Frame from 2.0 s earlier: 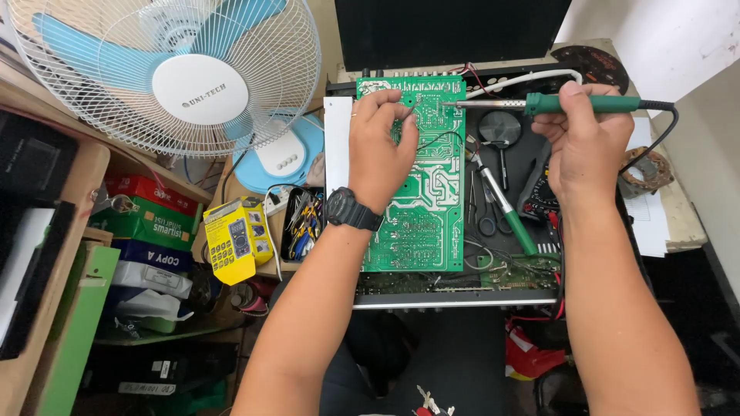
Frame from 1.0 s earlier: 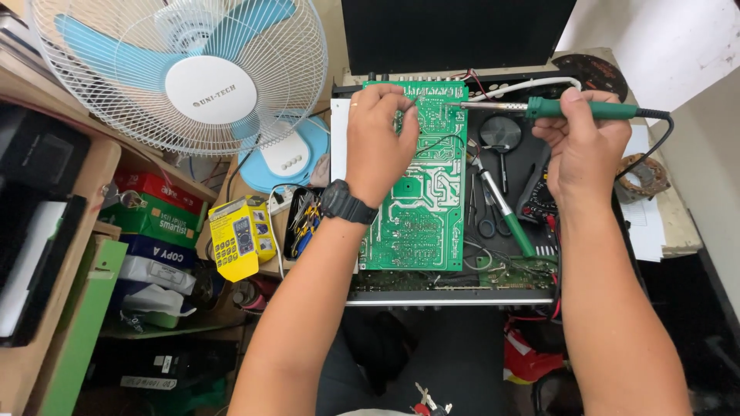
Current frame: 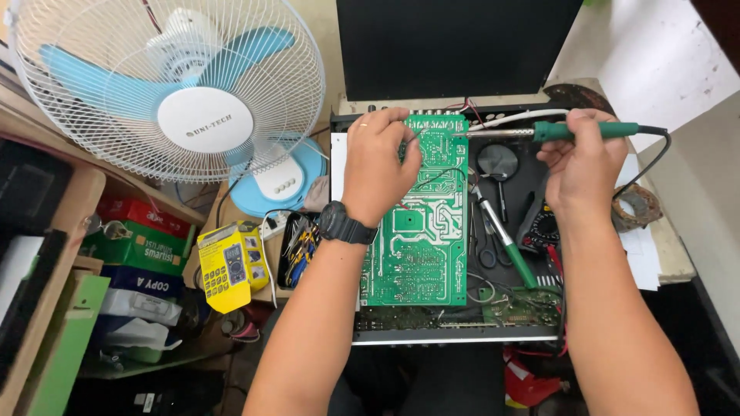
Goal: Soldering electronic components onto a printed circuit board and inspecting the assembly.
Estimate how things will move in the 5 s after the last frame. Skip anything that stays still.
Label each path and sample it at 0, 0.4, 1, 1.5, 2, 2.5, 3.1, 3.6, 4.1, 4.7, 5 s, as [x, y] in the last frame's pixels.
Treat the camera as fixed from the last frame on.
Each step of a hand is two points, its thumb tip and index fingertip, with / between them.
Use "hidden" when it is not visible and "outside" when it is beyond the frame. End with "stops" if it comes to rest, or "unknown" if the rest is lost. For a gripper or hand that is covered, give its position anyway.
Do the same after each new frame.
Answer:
green-handled soldering iron: [548, 131] [542, 130] [523, 114] [496, 126] [512, 118] [498, 124] [490, 126] [551, 104] [541, 121] [547, 131] [534, 133]
thin solder wire: [419, 135] [423, 128] [443, 152] [460, 160] [468, 161] [458, 157] [458, 159] [414, 129] [407, 125] [414, 129] [416, 129]
left hand: [412, 141]/[411, 144] [417, 132]/[418, 127] [435, 147]/[441, 139] [446, 152]/[455, 150] [442, 161]/[453, 154] [435, 147]/[438, 150] [446, 149]/[444, 151] [410, 133]/[409, 121] [399, 129]/[400, 130] [408, 130]/[405, 134] [409, 129]/[405, 135]
right hand: [575, 115]/[576, 119] [572, 112]/[572, 117] [513, 141]/[517, 121] [477, 157]/[489, 143] [494, 145]/[504, 135] [479, 155]/[488, 144] [467, 161]/[477, 153] [561, 112]/[568, 102] [558, 121]/[561, 118] [568, 130]/[573, 121] [552, 130]/[555, 123]

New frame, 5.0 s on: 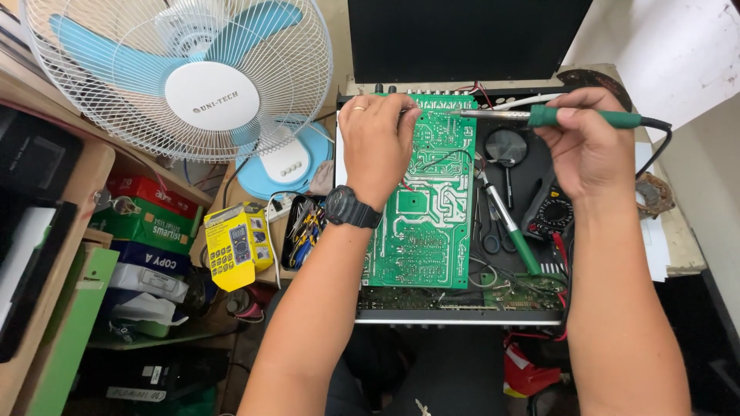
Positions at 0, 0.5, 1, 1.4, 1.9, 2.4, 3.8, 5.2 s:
green-handled soldering iron: [543, 116] [532, 116] [530, 117] [531, 116] [531, 115] [563, 90] [530, 122] [530, 122]
right hand: [562, 113]/[566, 106] [550, 113]/[554, 105] [548, 112]/[552, 105] [549, 108]/[551, 103] [550, 103]/[551, 103] [585, 86]/[588, 88] [552, 106]/[551, 115] [552, 106]/[549, 113]

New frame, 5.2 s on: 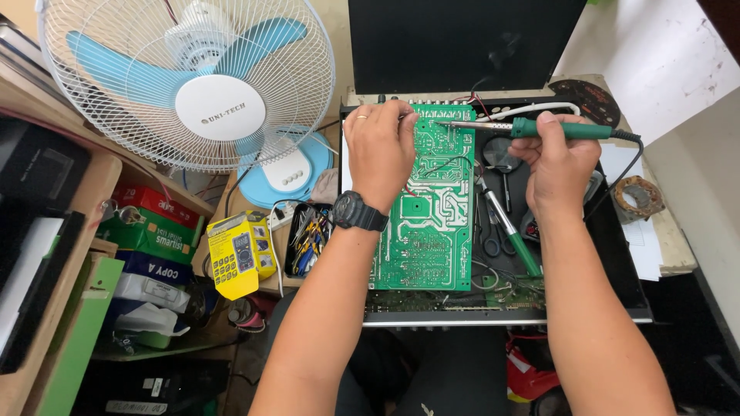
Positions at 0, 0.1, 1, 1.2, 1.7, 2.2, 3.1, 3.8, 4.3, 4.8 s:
green-handled soldering iron: [526, 128] [526, 128] [532, 128] [530, 129] [528, 128] [528, 128] [545, 125] [532, 130] stops
right hand: [546, 113]/[543, 120] [545, 114]/[543, 120] [552, 114]/[551, 121] [550, 115]/[550, 121] [548, 113]/[548, 120] [548, 113]/[548, 119] [569, 113]/[568, 122] [554, 117]/[552, 123] stops

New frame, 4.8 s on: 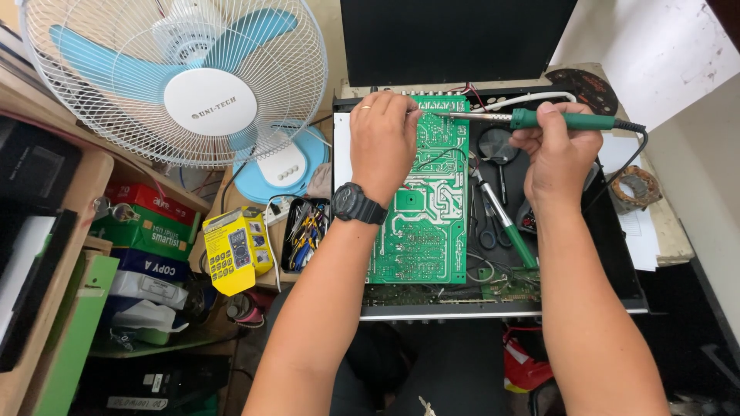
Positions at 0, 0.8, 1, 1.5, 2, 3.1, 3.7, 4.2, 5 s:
right hand: [546, 104]/[546, 110] [545, 103]/[546, 110] [545, 104]/[547, 110] [554, 106]/[559, 112] [547, 107]/[551, 112] [547, 106]/[551, 112] [547, 107]/[551, 112] [562, 106]/[566, 113] [553, 108]/[551, 110]

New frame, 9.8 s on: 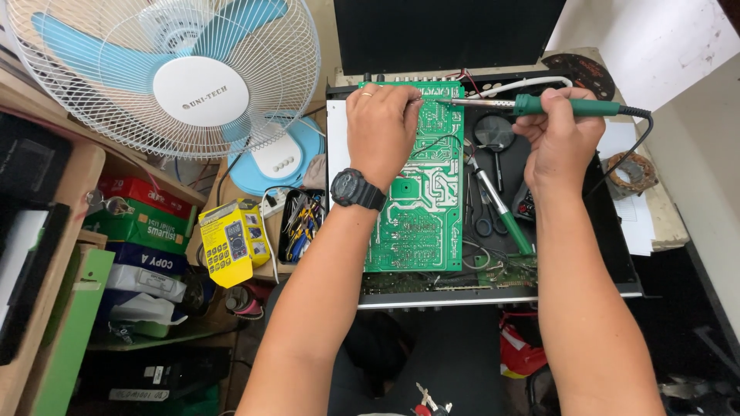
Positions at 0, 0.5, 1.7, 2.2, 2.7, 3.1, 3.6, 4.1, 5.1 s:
thin solder wire: [424, 99] [425, 99] [425, 99] [414, 89] [418, 91] [423, 95] [429, 98] stops
left hand: [417, 100]/[416, 100] [416, 101]/[416, 101] [418, 101]/[419, 100] [406, 89]/[413, 77] [411, 91]/[413, 89] [415, 94]/[414, 95] [424, 98]/[423, 96] stops

